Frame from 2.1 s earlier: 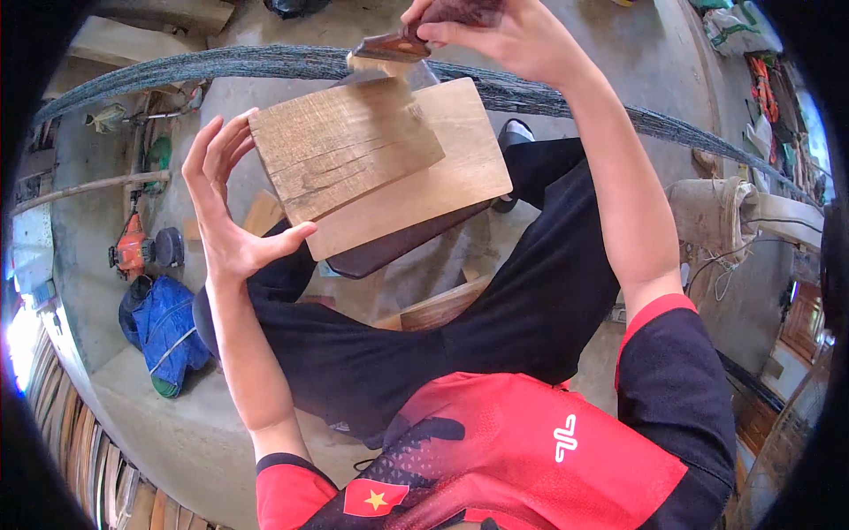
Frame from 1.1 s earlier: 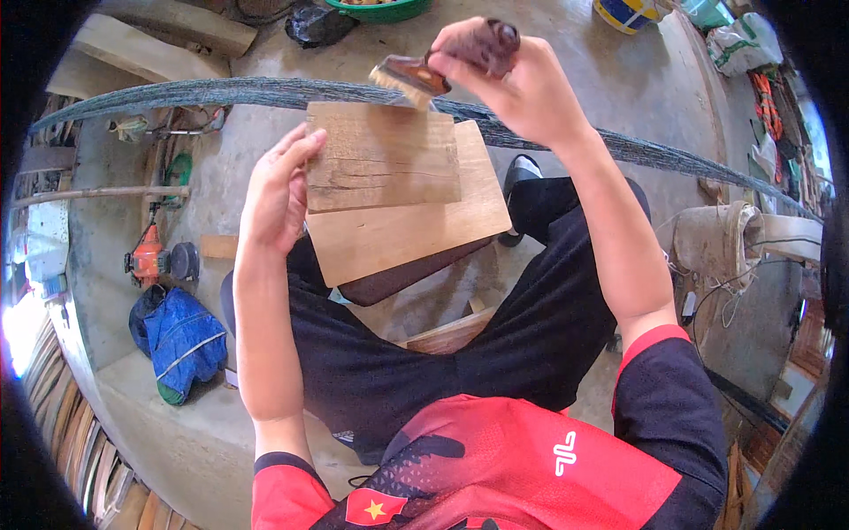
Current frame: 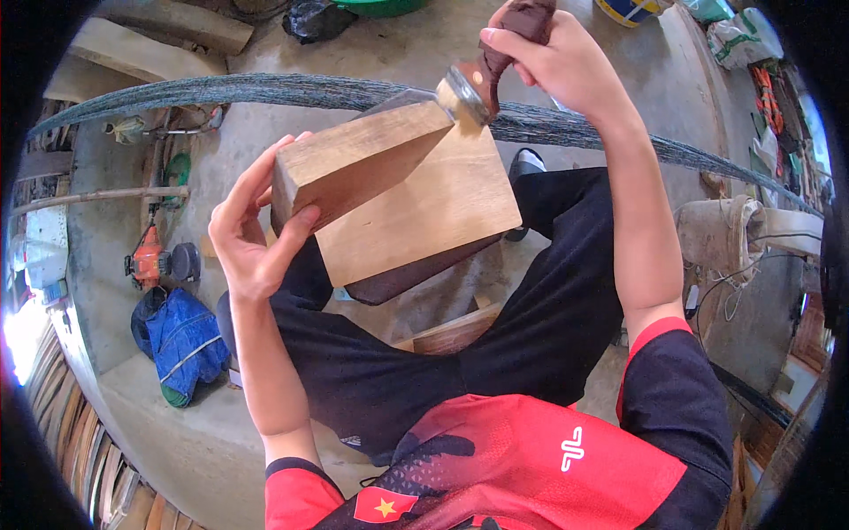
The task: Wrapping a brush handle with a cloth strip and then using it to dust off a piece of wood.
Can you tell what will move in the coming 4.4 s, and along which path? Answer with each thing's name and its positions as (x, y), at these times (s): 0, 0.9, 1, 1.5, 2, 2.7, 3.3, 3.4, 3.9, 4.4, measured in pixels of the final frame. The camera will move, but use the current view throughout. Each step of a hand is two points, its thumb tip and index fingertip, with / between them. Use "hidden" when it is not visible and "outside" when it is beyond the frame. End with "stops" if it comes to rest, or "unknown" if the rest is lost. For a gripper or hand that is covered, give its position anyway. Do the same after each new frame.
thick wooden block: (358, 162) (339, 160) (338, 160) (351, 171) (346, 151) (334, 158) (386, 239) (348, 146) (377, 198) (367, 185)
paintbrush with cloth-wrapped handle: (491, 66) (457, 111) (474, 93) (405, 151) (469, 109) (452, 70) (439, 135) (459, 170) (425, 72) (456, 122)
left hand: (314, 210)/(285, 138) (305, 184)/(281, 134) (303, 186)/(276, 136) (312, 175)/(288, 124) (289, 160)/(265, 119) (393, 235)/(273, 82) (402, 241)/(262, 105) (407, 261)/(300, 108) (417, 256)/(298, 97) (414, 260)/(303, 100)
right hand: (486, 42)/(487, 45) (494, 137)/(467, 114) (495, 106)/(477, 87) (420, 182)/(388, 156) (484, 112)/(465, 101) (476, 53)/(461, 42) (498, 101)/(497, 53) (512, 132)/(494, 109) (490, 24)/(479, 27) (505, 51)/(486, 54)

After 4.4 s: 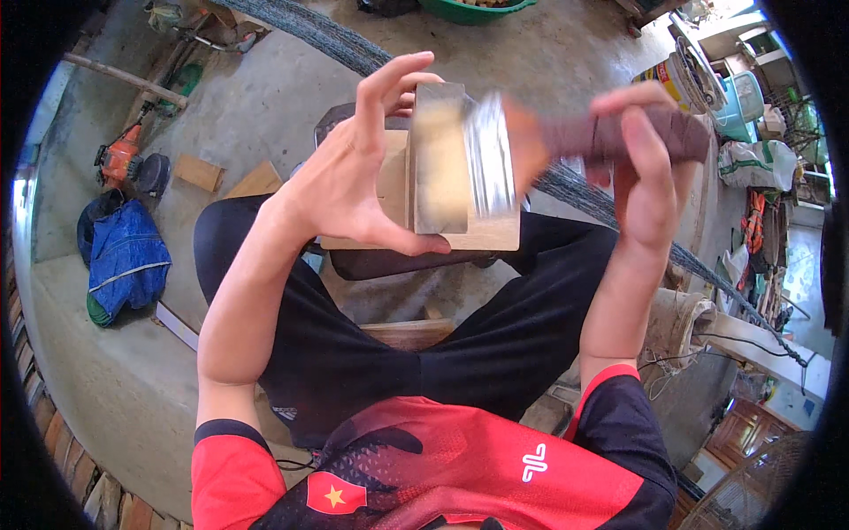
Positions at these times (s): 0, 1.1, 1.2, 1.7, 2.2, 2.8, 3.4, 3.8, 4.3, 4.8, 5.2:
thick wooden block: (435, 156) (417, 135) (411, 132) (410, 118) (384, 93) (408, 114) (402, 104) (397, 98) (395, 97) (400, 126) (377, 125)
paintbrush with cloth-wrapped handle: (550, 140) (560, 50) (548, 52) (475, 112) (494, 181) (500, 117) (546, 117) (537, 124) (533, 133) (514, 156) (486, 78)
left hand: (435, 244)/(422, 52) (428, 207)/(403, 33) (422, 154)/(411, 39) (359, 57)/(349, 21) (338, 54)/(332, 31) (380, 74)/(357, 24) (357, 57)/(342, 27) (343, 53)/(328, 32) (338, 52)/(325, 33) (380, 142)/(394, 35) (283, 67)/(363, 26)
right hand: (621, 113)/(594, 103) (607, 91)/(595, 52) (573, 112)/(581, 57) (519, 176)/(482, 150) (537, 236)/(501, 209) (507, 152)/(517, 120) (527, 149)/(540, 108) (531, 140)/(539, 111) (538, 148)/(542, 124) (544, 146)/(525, 119) (487, 108)/(498, 71)

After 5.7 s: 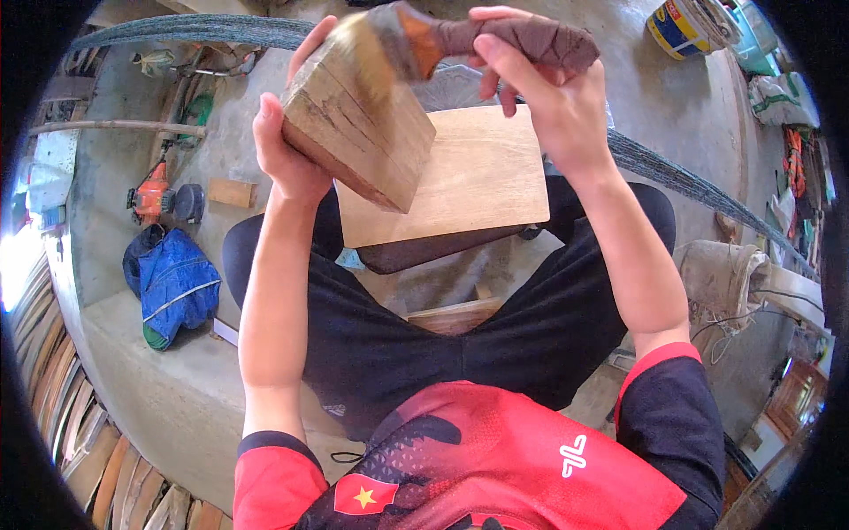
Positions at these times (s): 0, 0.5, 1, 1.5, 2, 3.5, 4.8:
thick wooden block: (358, 122) (351, 113) (353, 115) (353, 118) (345, 109) (367, 102) (393, 151)
paintbrush with cloth-wrapped handle: (458, 40) (424, 181) (459, 65) (471, 86) (461, 133) (449, 170) (504, 135)
left hand: (247, 87)/(325, 24) (232, 89)/(313, 38) (233, 83)/(311, 37) (232, 87)/(312, 37) (229, 82)/(306, 40) (262, 67)/(318, 37) (441, 155)/(422, 104)
right hand: (479, 53)/(470, 27) (448, 195)/(426, 169) (471, 79)/(462, 58) (477, 94)/(469, 80) (487, 133)/(468, 118) (481, 179)/(449, 153) (541, 176)/(531, 150)

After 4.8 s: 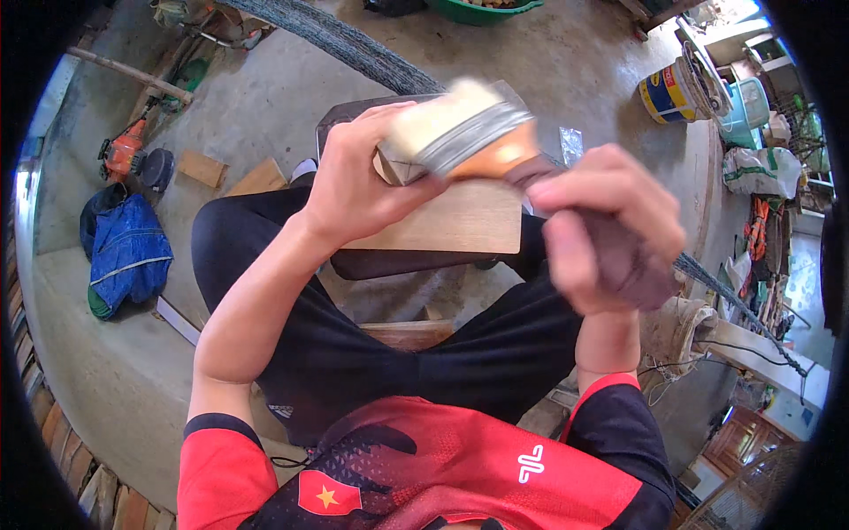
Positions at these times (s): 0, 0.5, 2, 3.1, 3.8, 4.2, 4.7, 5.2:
thick wooden block: (402, 162) (449, 136) (415, 120) (424, 122) (412, 118) (446, 110) (436, 102) (428, 122)
paintbrush with cloth-wrapped handle: (528, 172) (611, 143) (549, 114) (600, 114) (531, 130) (455, 171) (478, 162) (502, 150)
left hand: (446, 175)/(441, 124) (460, 168)/(455, 108) (405, 143)/(381, 93) (385, 151)/(375, 96) (383, 141)/(361, 93) (382, 147)/(355, 100) (369, 135)/(357, 92) (394, 147)/(374, 97)
right hand: (551, 214)/(548, 190) (626, 156)/(618, 150) (574, 117)/(565, 100) (591, 103)/(595, 95) (535, 178)/(537, 147) (475, 247)/(468, 207) (497, 234)/(488, 193) (515, 248)/(511, 172)

